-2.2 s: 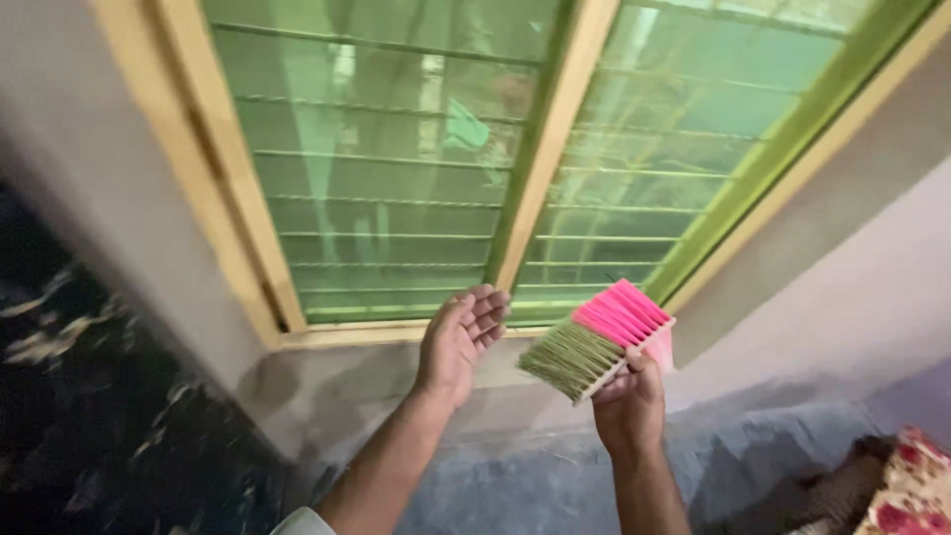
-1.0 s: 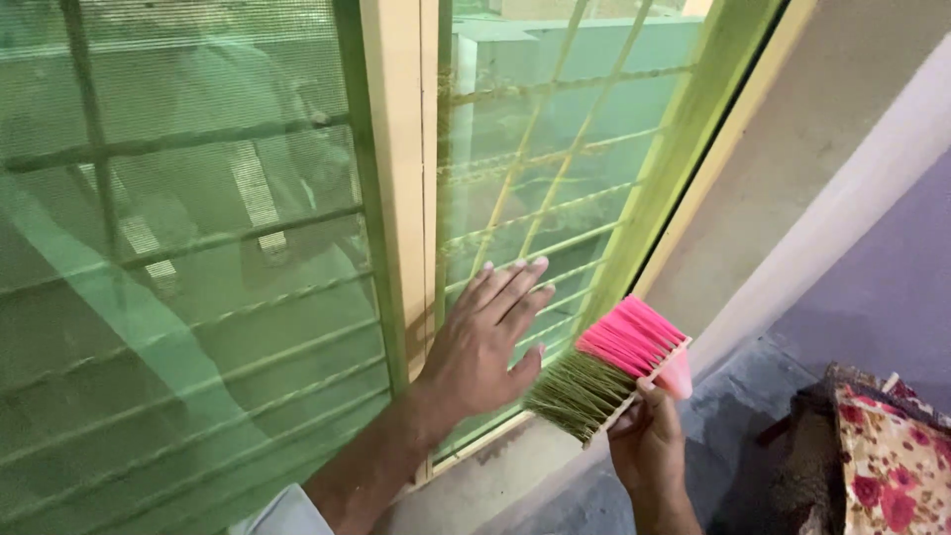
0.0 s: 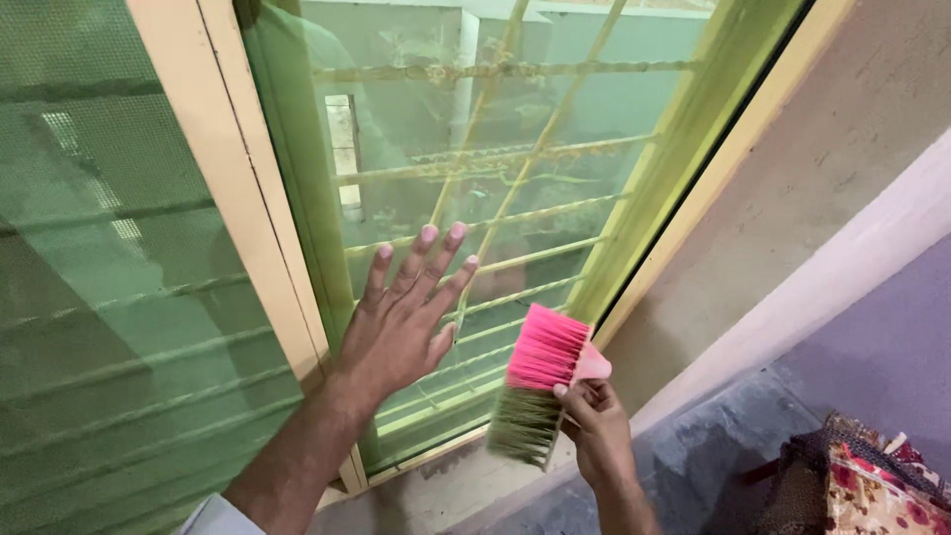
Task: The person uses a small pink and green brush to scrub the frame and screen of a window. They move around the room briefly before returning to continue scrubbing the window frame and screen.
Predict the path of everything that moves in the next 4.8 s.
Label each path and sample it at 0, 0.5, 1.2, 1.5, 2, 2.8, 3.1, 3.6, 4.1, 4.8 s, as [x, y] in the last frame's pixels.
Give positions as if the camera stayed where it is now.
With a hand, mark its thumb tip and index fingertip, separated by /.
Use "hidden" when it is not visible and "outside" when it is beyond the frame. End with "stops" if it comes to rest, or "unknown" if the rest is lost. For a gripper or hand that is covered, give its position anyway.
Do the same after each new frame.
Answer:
small pink and green brush: [541, 385] [529, 391] [537, 374] [539, 365] [619, 272] [713, 177] [785, 126] [746, 149] [753, 162] [694, 248]
left hand: [453, 323]/[470, 256] [451, 326]/[470, 260] [449, 327]/[467, 261] [452, 327]/[470, 261] [451, 321]/[471, 258] [582, 115]/[633, 28] [597, 116]/[637, 22] [596, 122]/[632, 35] [602, 114]/[645, 35] [610, 116]/[651, 46]
right hand: [566, 393]/[570, 378] [542, 406]/[601, 370] [525, 406]/[591, 365] [524, 403]/[595, 357] [603, 310]/[695, 265] [683, 229]/[800, 158] [750, 173]/[880, 95] [712, 186]/[809, 127] [720, 203]/[820, 140] [670, 275]/[739, 230]

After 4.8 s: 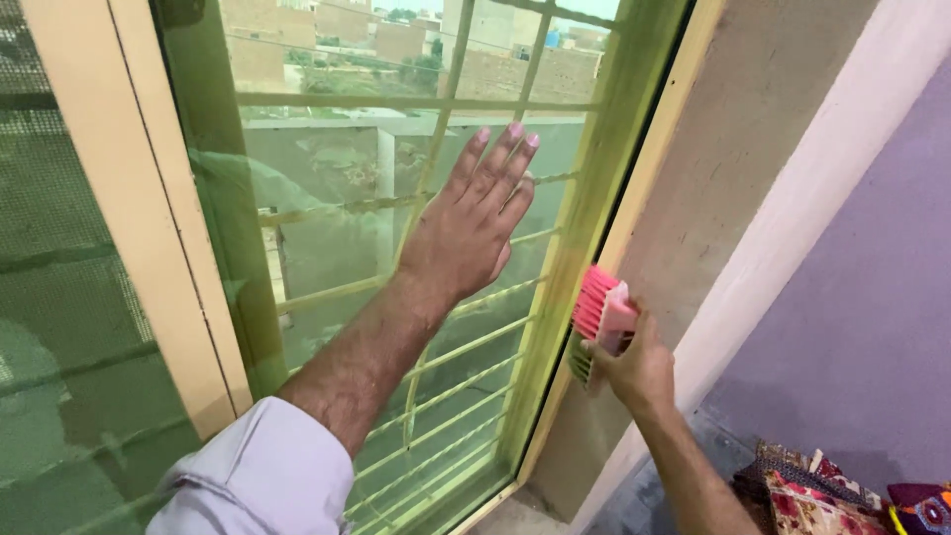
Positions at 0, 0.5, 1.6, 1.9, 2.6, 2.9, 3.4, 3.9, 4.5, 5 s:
small pink and green brush: [600, 322] [594, 323] [559, 414] [584, 362] [565, 391] [581, 357] [568, 396] [558, 419] [569, 389] [572, 371]
right hand: [585, 350]/[632, 303] [573, 345]/[622, 309] [553, 436]/[592, 409] [572, 390]/[621, 368] [553, 415]/[591, 406] [570, 385]/[611, 364] [561, 423]/[601, 405] [550, 448]/[587, 427] [557, 418]/[592, 404] [561, 402]/[602, 378]

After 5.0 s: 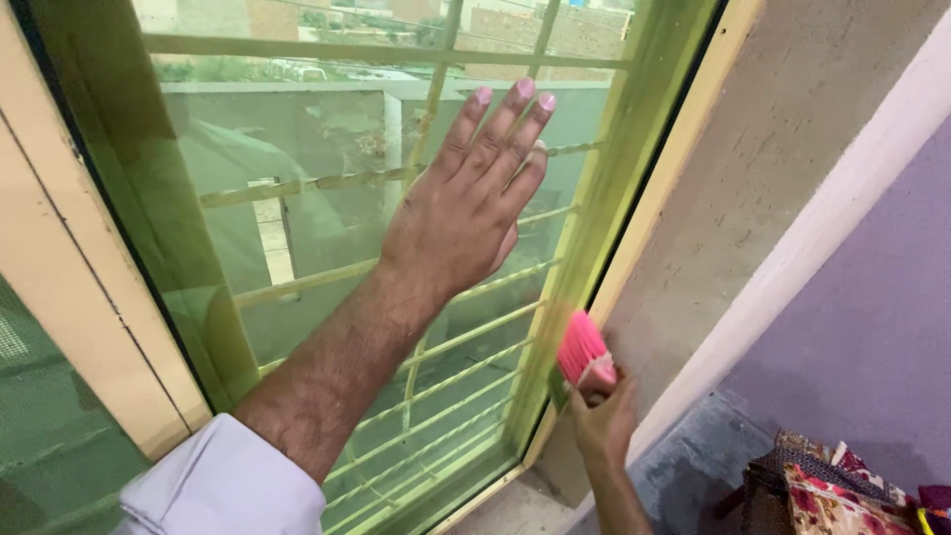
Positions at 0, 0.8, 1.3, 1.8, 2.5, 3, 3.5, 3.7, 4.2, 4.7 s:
small pink and green brush: [582, 360] [594, 350] [578, 379] [579, 379] [576, 372] [587, 347] [578, 381] [582, 386] [604, 353] [591, 360]
left hand: [504, 205]/[531, 139] [508, 204]/[533, 138] [506, 208]/[532, 138] [507, 195]/[531, 139] [511, 206]/[541, 133] [525, 164]/[548, 125] [526, 159]/[550, 122] [519, 166]/[559, 120] [521, 193]/[547, 137] [523, 203]/[551, 137]
right hand: [568, 392]/[614, 369] [580, 379]/[632, 360] [566, 407]/[606, 390] [570, 407]/[611, 382] [569, 402]/[611, 376] [577, 380]/[630, 355] [572, 411]/[616, 382] [576, 415]/[620, 389] [594, 390]/[648, 360] [579, 396]/[627, 366]

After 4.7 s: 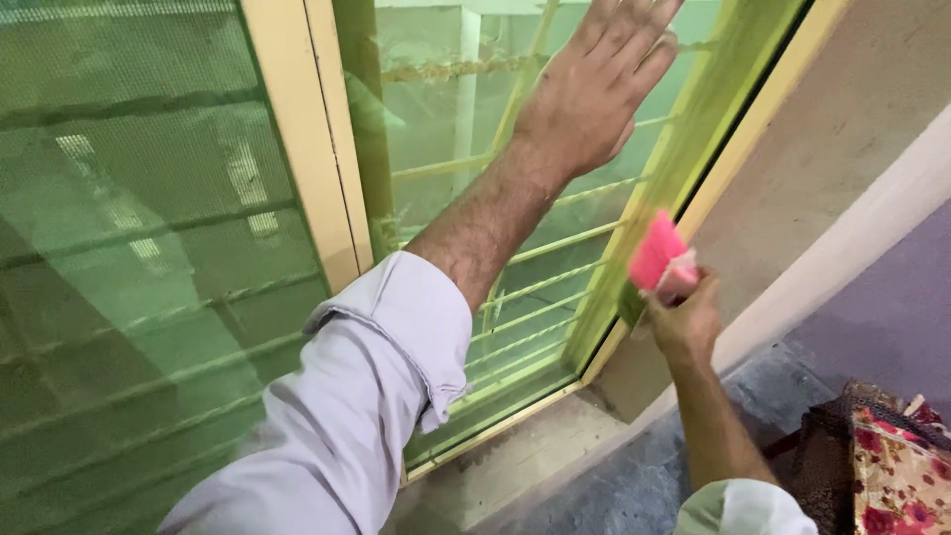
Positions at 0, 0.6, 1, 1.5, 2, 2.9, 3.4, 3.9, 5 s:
small pink and green brush: [658, 266] [686, 249] [652, 281] [660, 270] [659, 276] [646, 291] [648, 292] [661, 272] [654, 280]
left hand: [620, 97]/[659, 26] [620, 82]/[651, 29] [629, 80]/[652, 39] [627, 101]/[653, 37] [629, 108]/[660, 39] [625, 102]/[662, 39] [627, 109]/[659, 37] [628, 115]/[657, 42] [629, 117]/[661, 40]
right hand: [644, 297]/[693, 274] [669, 287]/[731, 262] [642, 310]/[694, 286] [645, 300]/[701, 275] [644, 304]/[700, 281] [633, 318]/[684, 295] [635, 318]/[685, 298] [643, 301]/[700, 279] [638, 309]/[694, 287]

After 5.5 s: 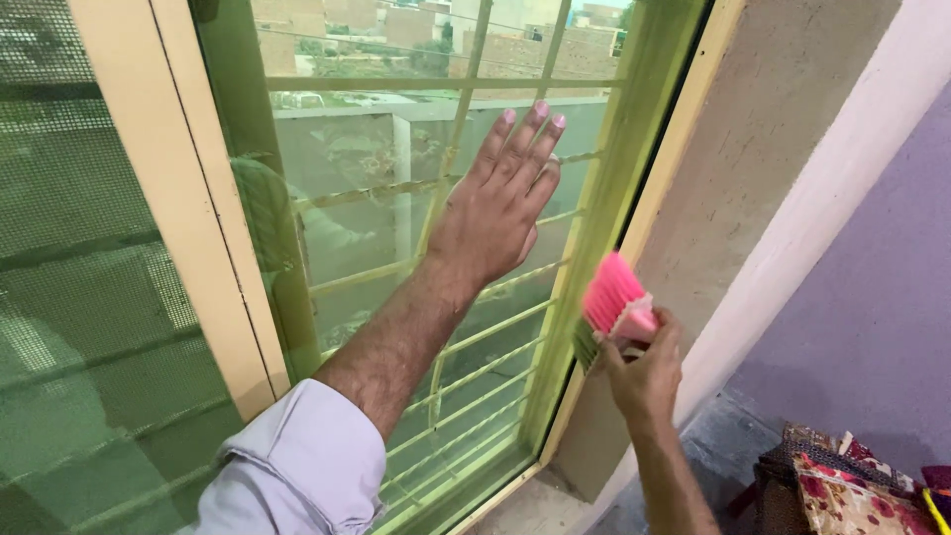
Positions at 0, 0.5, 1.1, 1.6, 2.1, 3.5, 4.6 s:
small pink and green brush: [614, 308] [613, 331] [605, 329] [616, 320] [596, 357] [569, 307] [401, 348]
left hand: [525, 206]/[541, 159] [526, 208]/[540, 154] [527, 211]/[543, 152] [526, 206]/[543, 153] [526, 210]/[541, 156] [522, 214]/[538, 163] [325, 264]/[349, 226]
right hand: [597, 337]/[651, 311] [604, 355]/[650, 328] [596, 360]/[636, 330] [608, 349]/[655, 322] [588, 382]/[629, 350] [565, 332]/[615, 300] [395, 384]/[468, 316]

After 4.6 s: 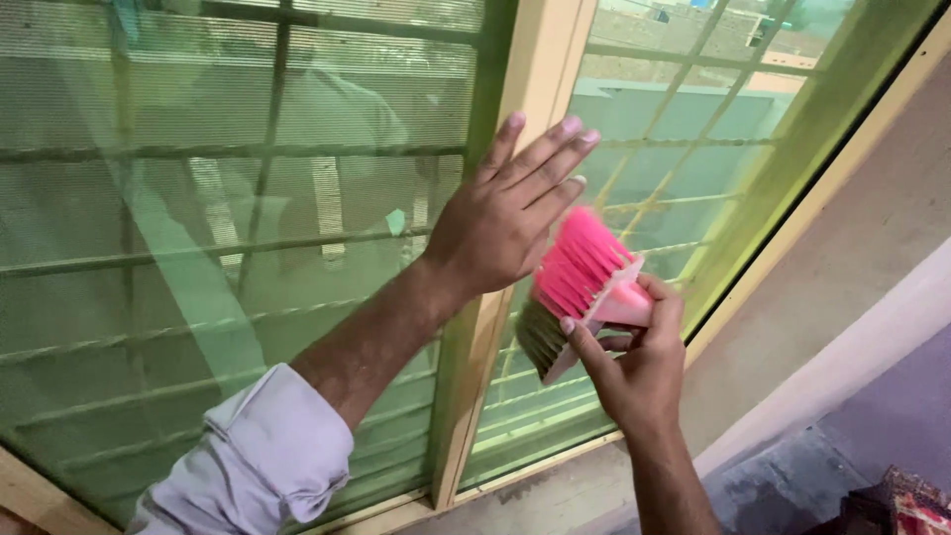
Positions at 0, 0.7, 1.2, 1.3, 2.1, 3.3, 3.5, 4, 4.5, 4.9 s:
small pink and green brush: [580, 294] [514, 370] [507, 382] [518, 374] [510, 358] [476, 368] [485, 349] [488, 342] [501, 338] [507, 322]
left hand: [550, 205]/[581, 175] [525, 226]/[528, 228] [541, 230]/[544, 217] [536, 238]/[538, 231] [497, 286]/[510, 256] [454, 294]/[482, 253] [455, 292]/[482, 252] [452, 293]/[485, 250] [453, 291]/[484, 249] [453, 289]/[488, 243]
right hand: [573, 323]/[645, 278] [501, 402]/[560, 363] [500, 417]/[550, 368] [510, 408]/[564, 358] [504, 395]/[556, 341] [463, 399]/[529, 354] [472, 386]/[542, 344] [478, 380]/[548, 339] [493, 371]/[558, 332] [496, 357]/[566, 317]

